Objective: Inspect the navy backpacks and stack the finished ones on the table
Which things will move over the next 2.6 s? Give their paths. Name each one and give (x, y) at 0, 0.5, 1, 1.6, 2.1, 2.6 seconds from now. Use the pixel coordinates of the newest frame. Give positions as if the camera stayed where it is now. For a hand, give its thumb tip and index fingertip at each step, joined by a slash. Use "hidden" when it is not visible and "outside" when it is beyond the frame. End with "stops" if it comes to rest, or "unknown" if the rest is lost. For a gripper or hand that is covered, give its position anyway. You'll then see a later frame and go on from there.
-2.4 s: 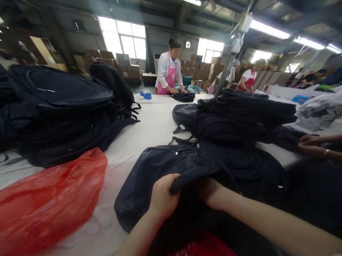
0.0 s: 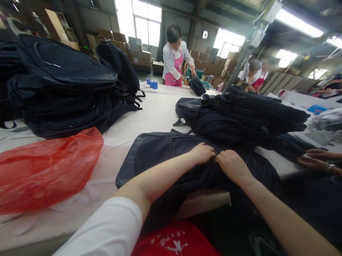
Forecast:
navy backpack: (166, 164) (163, 162) (173, 148) (158, 165) (162, 163) (162, 163)
left hand: (212, 157)/(214, 158) (215, 159)/(214, 158) (223, 152)/(213, 158) (202, 142)/(198, 138) (181, 195)/(177, 183) (180, 186)/(176, 183)
right hand: (218, 159)/(219, 162) (224, 167)/(223, 169) (220, 170)/(219, 172) (179, 205)/(177, 206) (171, 206)/(173, 214) (150, 214)/(153, 221)

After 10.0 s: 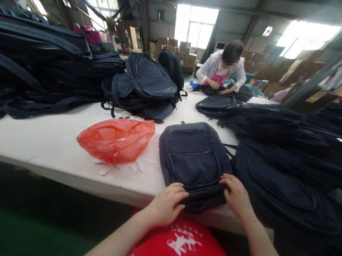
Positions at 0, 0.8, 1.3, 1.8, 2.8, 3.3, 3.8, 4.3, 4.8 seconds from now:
navy backpack: (195, 165) (193, 160) (225, 141) (211, 140) (217, 141) (231, 145) (223, 161) (221, 148) (211, 157)
left hand: (182, 205)/(190, 196) (185, 207)/(195, 193) (203, 123)/(196, 97) (196, 105)/(191, 112) (203, 105)/(201, 113) (218, 161)/(219, 147) (224, 198)/(232, 176) (169, 155)/(172, 151) (176, 109)/(173, 115)
right hand: (227, 188)/(219, 184) (227, 158)/(227, 151) (265, 93)/(251, 89) (194, 138)/(199, 128) (204, 131)/(200, 132) (232, 146)/(224, 140) unknown

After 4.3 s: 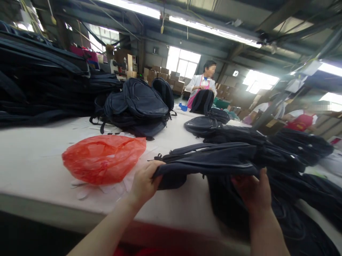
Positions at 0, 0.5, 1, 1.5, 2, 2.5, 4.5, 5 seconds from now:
navy backpack: (206, 164) (198, 173) (199, 177) (196, 178) (197, 179) (192, 183) (186, 180) (186, 180)
white paper piece: hidden hidden hidden hidden hidden hidden (102, 158) (80, 147)
left hand: (162, 171)/(165, 167) (169, 130)/(166, 134) (216, 224)/(207, 191) (202, 186)/(200, 188) (205, 190)/(203, 191) (199, 197)/(197, 200) (103, 159)/(104, 161) (56, 141)/(71, 136)
right hand: (260, 168)/(241, 165) (241, 180)/(236, 177) (245, 175)/(234, 171) (224, 190)/(233, 187) (195, 213)/(194, 213) (244, 182)/(244, 184) unknown

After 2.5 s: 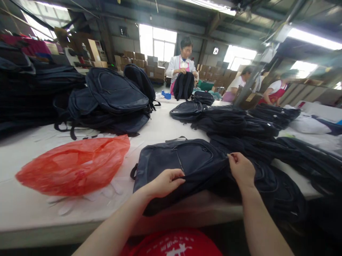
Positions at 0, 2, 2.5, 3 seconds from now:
navy backpack: (181, 169) (173, 168) stops
white paper piece: hidden (74, 167) (31, 163) (188, 194)
left hand: (186, 181)/(185, 184) (76, 167)/(78, 170) outside/(10, 153) (178, 196)/(190, 206)

